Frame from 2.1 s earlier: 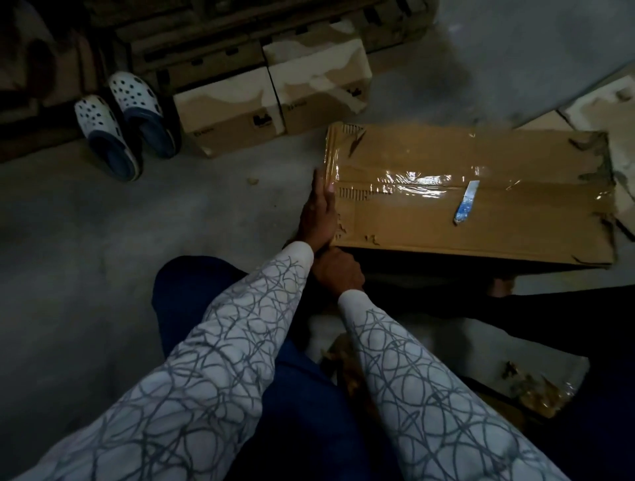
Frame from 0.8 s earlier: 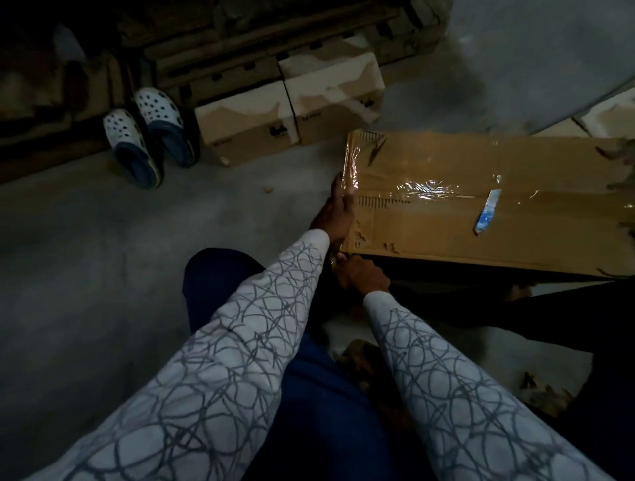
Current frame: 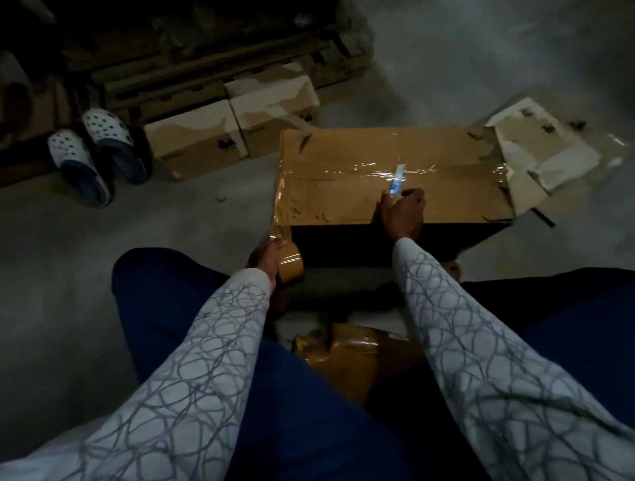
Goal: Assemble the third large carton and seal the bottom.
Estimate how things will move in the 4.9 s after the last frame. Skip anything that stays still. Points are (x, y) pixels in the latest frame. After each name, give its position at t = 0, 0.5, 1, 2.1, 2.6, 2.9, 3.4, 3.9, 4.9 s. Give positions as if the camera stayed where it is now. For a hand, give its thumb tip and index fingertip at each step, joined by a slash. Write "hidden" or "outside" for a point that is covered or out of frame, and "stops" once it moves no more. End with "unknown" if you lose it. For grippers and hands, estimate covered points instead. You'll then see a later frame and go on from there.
roll of brown packing tape: (288, 262) (286, 262) (289, 261) (283, 260) (288, 263) (309, 260) (350, 254) (381, 259) (423, 270)
cutter blade with blue grip: (397, 181) (385, 192) (324, 230) (295, 234) (304, 222) (310, 215) (318, 203) stops
left hand: (287, 234)/(282, 240) (283, 241)/(281, 244) (283, 239)/(285, 246) (283, 242)/(288, 248) (282, 250)/(279, 247) unknown
right hand: (386, 192)/(405, 196) (377, 212)/(387, 212) (322, 236)/(321, 227) (300, 245)/(302, 234) unknown

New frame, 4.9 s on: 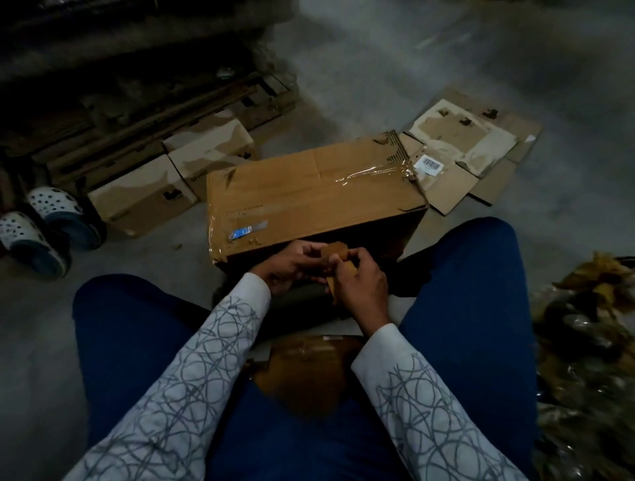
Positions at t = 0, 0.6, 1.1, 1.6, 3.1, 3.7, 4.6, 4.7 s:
roll of brown packing tape: (338, 270) (330, 266) (325, 267) (320, 294) (444, 199) (434, 183) (431, 188) (430, 188)
left hand: (335, 259)/(343, 255) (322, 248)/(324, 251) (314, 246)/(314, 247) (279, 233)/(276, 231) (403, 124)/(399, 132) (393, 119)/(386, 126) (398, 129)/(388, 129) (388, 128)/(380, 125)
right hand: (335, 254)/(340, 258) (327, 255)/(355, 238) (318, 255)/(328, 246) (306, 272)/(315, 267) (424, 171)/(436, 184) (420, 151)/(431, 162) (419, 164)/(432, 171) (419, 162)/(431, 169)

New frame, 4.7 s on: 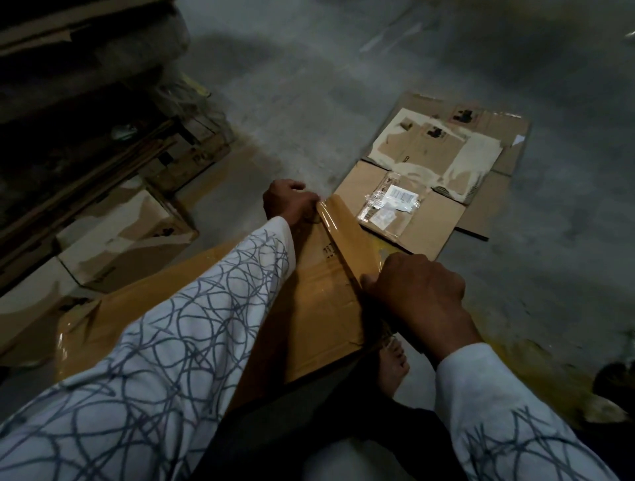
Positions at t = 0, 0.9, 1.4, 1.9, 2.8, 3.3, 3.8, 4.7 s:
roll of brown packing tape: (389, 309) (410, 335) (420, 372) (417, 374) (413, 365) (418, 369) (423, 390) (373, 438)
left hand: (320, 194)/(308, 188) (325, 189)/(323, 204) (323, 188)/(321, 203) (341, 206)/(328, 181) (377, 248)/(360, 246) (401, 292)/(390, 265) (393, 334)/(393, 297) (170, 472)/(187, 434)
right hand: (362, 268)/(387, 269) (369, 281)/(397, 273) (392, 312)/(414, 308) (391, 317)/(407, 316) (386, 316)/(403, 312) (390, 322)/(404, 310) (399, 331)/(413, 319) (230, 416)/(246, 363)

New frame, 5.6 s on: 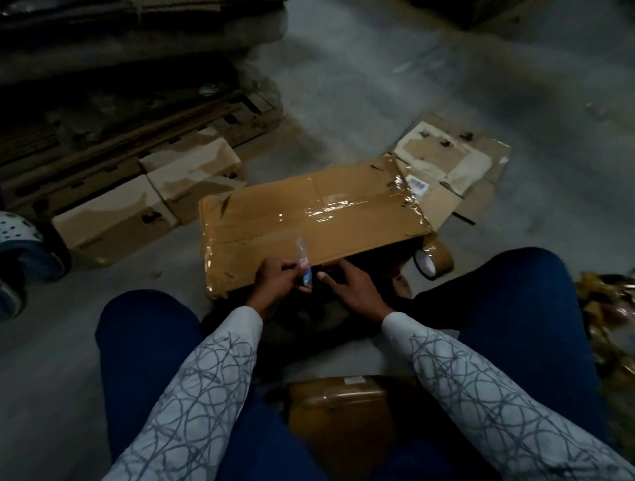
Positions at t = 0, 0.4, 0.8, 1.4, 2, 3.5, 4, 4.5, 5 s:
roll of brown packing tape: (434, 259) (434, 259) (446, 257) (442, 254) (440, 270) (431, 284) (330, 323) (322, 318) (278, 330)
cutter blade with blue grip: (304, 265) (415, 228) (473, 220) (456, 223) (436, 235) (441, 236) (428, 248) (350, 243) (327, 234)
left hand: (308, 262)/(310, 268) (412, 250)/(417, 250) (440, 247)/(430, 249) (445, 241)/(425, 258) (434, 253)/(440, 254) (435, 263)/(428, 270) (338, 313)/(338, 304) (318, 298)/(317, 291) (291, 314)/(290, 314)
right hand: (319, 275)/(325, 270) (424, 238)/(432, 244) (489, 226)/(507, 224) (473, 221)/(485, 215) (458, 230)/(458, 223) (462, 236)/(460, 230) (425, 245)/(429, 246) (359, 249)/(360, 238) (330, 299)/(329, 284)

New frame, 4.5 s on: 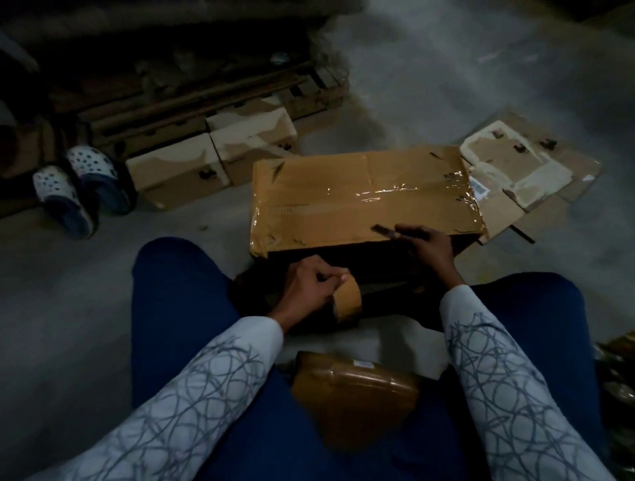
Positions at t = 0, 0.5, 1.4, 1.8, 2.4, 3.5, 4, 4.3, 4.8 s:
roll of brown packing tape: (344, 298) (301, 299) (262, 250) (262, 250) (261, 250) (214, 241) (226, 233) (234, 216) (269, 222)
cutter blade with blue grip: (389, 232) (365, 218) stops
left hand: (344, 277)/(345, 270) (316, 288)/(315, 287) (278, 251)/(250, 227) unknown
right hand: (397, 238)/(400, 228) (356, 281)/(359, 267) (255, 235)/(255, 225) unknown

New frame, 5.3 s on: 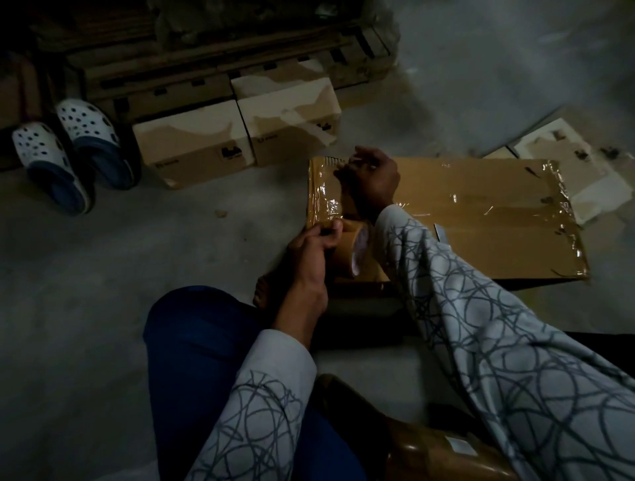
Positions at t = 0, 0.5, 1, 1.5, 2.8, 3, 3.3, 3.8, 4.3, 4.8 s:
large brown cardboard carton: (446, 223) (446, 223) (446, 223) (446, 223) (446, 223) (446, 223) (446, 223) (435, 236) (425, 279) (396, 212)
roll of brown packing tape: (347, 248) (350, 248) (350, 247) (393, 310) (336, 318) (342, 330) (341, 324) (346, 319) (332, 289) (349, 312)
cutter blade with blue grip: (440, 235) (440, 235) (440, 235) (440, 235) (439, 246) (448, 252) (515, 235) (564, 243) (584, 219) (477, 271)
left hand: (344, 226)/(341, 221) (342, 225)/(342, 223) (342, 223)/(341, 219) (391, 276)/(393, 274) (345, 301)/(325, 290) (342, 306)/(343, 303) (340, 301)/(340, 298) (342, 295)/(346, 295) (314, 265)/(335, 265) (338, 298)/(340, 304)
right hand: (343, 164)/(356, 153) (362, 150)/(364, 147) (364, 157)/(358, 169) (455, 308)/(454, 297) (454, 266)/(463, 256) (467, 276)/(475, 266) (525, 266)/(528, 250) (580, 266)/(566, 264) (591, 235)/(579, 231) (490, 284)/(478, 295)

